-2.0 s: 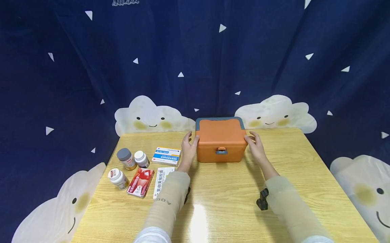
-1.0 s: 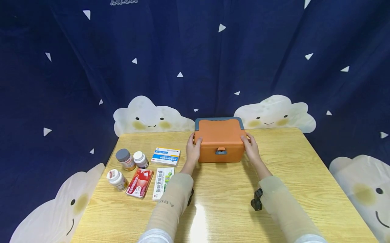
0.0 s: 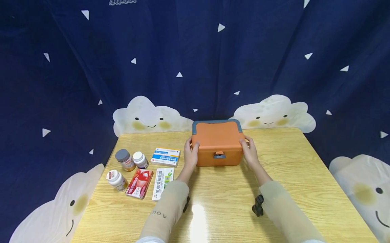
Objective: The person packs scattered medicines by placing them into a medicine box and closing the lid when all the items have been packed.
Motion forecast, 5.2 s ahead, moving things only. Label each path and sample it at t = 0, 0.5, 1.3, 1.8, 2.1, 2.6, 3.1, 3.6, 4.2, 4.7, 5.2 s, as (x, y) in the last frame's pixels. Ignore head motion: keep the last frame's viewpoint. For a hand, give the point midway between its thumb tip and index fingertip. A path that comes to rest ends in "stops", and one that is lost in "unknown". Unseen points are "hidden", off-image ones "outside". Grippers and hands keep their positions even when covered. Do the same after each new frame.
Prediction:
orange medicine case with hinged lid: (218, 144) (217, 147) (215, 154) (215, 157) (215, 160) (215, 162) stops
left hand: (197, 139) (195, 142) (192, 150) (191, 154) (191, 157) (190, 160) (190, 162) stops
right hand: (244, 137) (243, 140) (242, 147) (242, 152) (243, 154) (244, 157) (244, 160) (244, 160) (242, 163) stops

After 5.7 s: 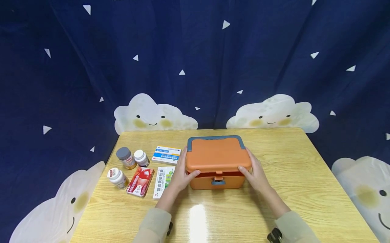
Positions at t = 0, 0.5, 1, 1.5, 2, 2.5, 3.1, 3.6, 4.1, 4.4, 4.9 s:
orange medicine case with hinged lid: (218, 163) (217, 163) (217, 162) (218, 161) (217, 161) (217, 158) (217, 155) (216, 153) stops
left hand: (194, 158) (193, 154) (193, 146) (194, 142) (191, 138) (190, 133) (190, 130) (190, 129) (191, 130) stops
right hand: (244, 156) (245, 151) (245, 145) (247, 140) (246, 134) (247, 128) (244, 126) (242, 127) (240, 128) stops

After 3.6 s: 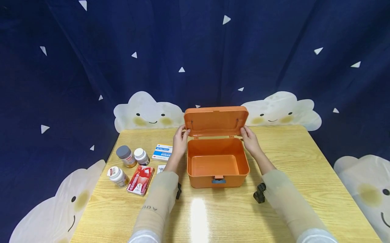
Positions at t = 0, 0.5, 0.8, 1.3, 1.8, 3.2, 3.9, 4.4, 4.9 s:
left hand: (190, 127) (191, 129) (191, 129) (192, 130) (192, 132) (192, 135) stops
right hand: (243, 126) (241, 126) (241, 126) (241, 128) (240, 130) (241, 134) (242, 137) (244, 153) (245, 158)

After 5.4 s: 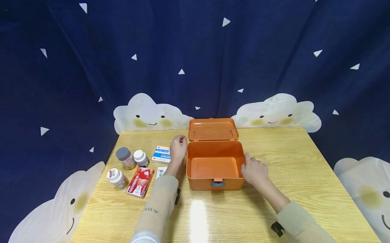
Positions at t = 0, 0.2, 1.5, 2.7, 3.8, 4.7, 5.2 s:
white and green medicine carton: (161, 173) (161, 173) (161, 173) (165, 181) (170, 160) (194, 146) (208, 147)
left hand: (187, 137) (186, 139) (169, 172) (169, 178) (172, 159) (195, 147) (210, 148)

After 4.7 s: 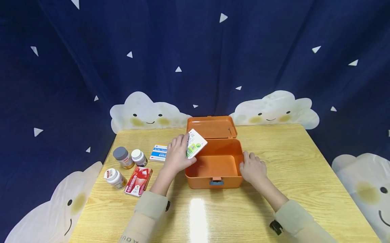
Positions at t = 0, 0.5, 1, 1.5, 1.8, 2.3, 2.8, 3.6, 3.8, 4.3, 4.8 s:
white and green medicine carton: (191, 146) (205, 147) (214, 151) (216, 154) (216, 155) (218, 157) (219, 159) (220, 162) stops
left hand: (193, 146) (208, 147) (218, 152) (222, 155) (223, 156) (224, 157) (224, 161) (226, 163) (226, 164) stops

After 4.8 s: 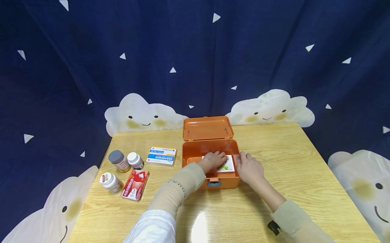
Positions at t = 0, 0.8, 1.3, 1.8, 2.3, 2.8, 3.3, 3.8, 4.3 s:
left hand: (224, 167) (225, 166) (227, 160) (221, 153) (199, 139) (176, 140) (173, 150) (173, 154) (172, 156)

